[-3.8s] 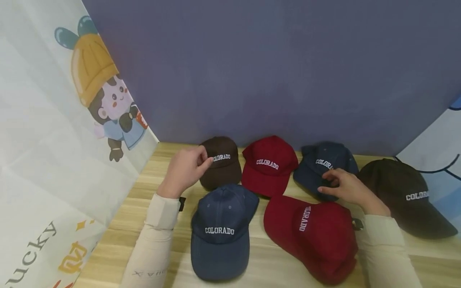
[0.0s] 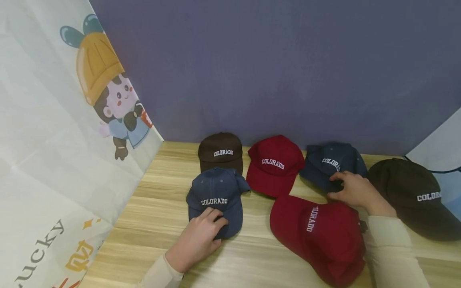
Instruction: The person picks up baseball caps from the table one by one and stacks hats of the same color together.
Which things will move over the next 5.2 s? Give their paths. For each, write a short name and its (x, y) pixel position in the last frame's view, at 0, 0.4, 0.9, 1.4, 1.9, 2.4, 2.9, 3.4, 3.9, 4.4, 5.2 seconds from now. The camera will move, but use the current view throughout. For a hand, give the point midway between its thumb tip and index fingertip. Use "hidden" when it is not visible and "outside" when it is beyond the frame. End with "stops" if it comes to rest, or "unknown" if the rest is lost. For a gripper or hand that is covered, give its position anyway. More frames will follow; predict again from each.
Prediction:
navy Colorado baseball cap: (331, 165) (339, 157) (344, 155) (349, 153) (351, 146) (351, 143) (349, 141) (345, 140) (339, 137) (317, 136) (292, 137)
left hand: (225, 233) (225, 235) (225, 236) (225, 236) (229, 238) (214, 212) (196, 177) (197, 181) (196, 184) stops
right hand: (333, 189) (355, 175) (375, 160) (384, 154) (389, 151) (391, 149) (391, 148) (388, 149) (386, 149) (365, 151) (339, 153)

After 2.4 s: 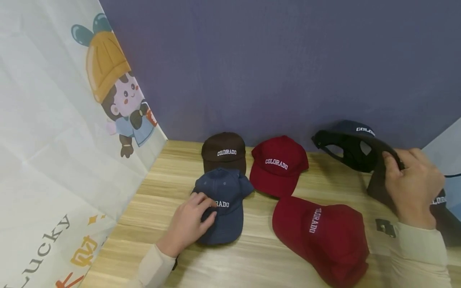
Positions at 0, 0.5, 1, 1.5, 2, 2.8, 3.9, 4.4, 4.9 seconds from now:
navy Colorado baseball cap: (355, 145) (354, 143) (350, 142) (344, 139) (322, 138) (297, 138) (264, 145) (246, 149) (235, 154)
left hand: (217, 211) (200, 175) (200, 180) stops
right hand: (396, 151) (396, 151) (393, 152) (391, 151) (370, 152) (344, 154) (297, 160) (279, 166) (266, 174)

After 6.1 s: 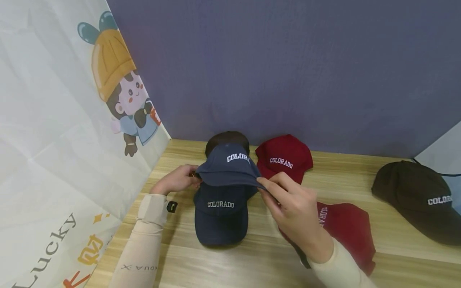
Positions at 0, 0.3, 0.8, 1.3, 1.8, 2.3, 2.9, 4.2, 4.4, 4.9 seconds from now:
navy Colorado baseball cap: (229, 166) (227, 168) (224, 174) (223, 180) (223, 186) (223, 190) (223, 192) (222, 196) stops
left hand: (201, 181) (198, 179) (199, 168) (206, 166) (210, 166) (213, 168) (217, 169) (217, 174) stops
right hand: (260, 185) (255, 188) (247, 196) (240, 205) (237, 214) (235, 220) (233, 223) (231, 229) stops

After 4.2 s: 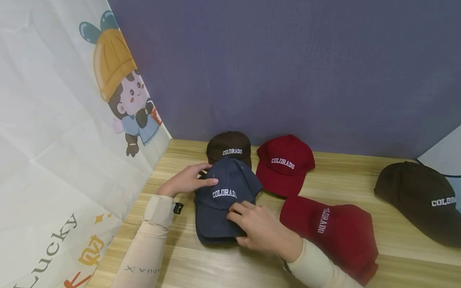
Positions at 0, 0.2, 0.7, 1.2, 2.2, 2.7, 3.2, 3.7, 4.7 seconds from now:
right hand: (233, 230) (233, 230) (233, 231) (231, 235) (231, 235) (231, 235) (230, 237) (229, 238) (256, 206)

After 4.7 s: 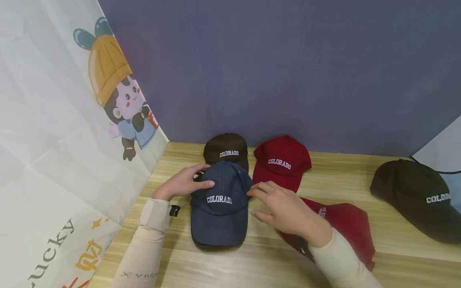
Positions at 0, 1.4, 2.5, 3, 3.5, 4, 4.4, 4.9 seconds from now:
red Colorado baseball cap: (343, 228) (343, 228) (338, 238) (336, 240) (333, 242) (319, 238) (310, 235) (313, 229)
left hand: (215, 176) (262, 203) (300, 231) (300, 232) (296, 239) (291, 239) (290, 236) (289, 241)
right hand: (252, 207) (325, 179) (353, 181) (356, 185) (331, 184) (297, 192) (280, 203) (274, 203)

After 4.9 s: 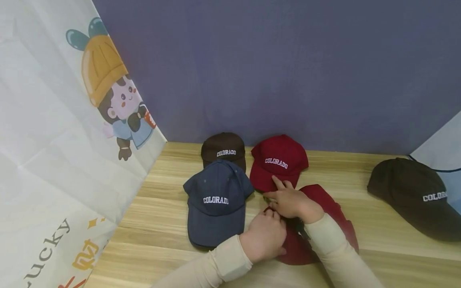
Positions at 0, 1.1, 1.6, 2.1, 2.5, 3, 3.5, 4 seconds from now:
red Colorado baseball cap: (306, 228) (303, 227) (308, 219) (309, 217) (307, 214) (304, 208) (308, 192) (302, 186)
red Colorado baseball cap: (277, 163) (288, 152) (306, 152) (326, 147) (341, 139) (345, 135) (343, 126) (344, 124)
left hand: (285, 240) (283, 242) (288, 240) (291, 241) (294, 241) (298, 242) (302, 221) (306, 215)
right hand: (271, 202) (295, 173) (333, 152) (368, 143) (393, 133) (399, 131) (395, 114) (394, 111)

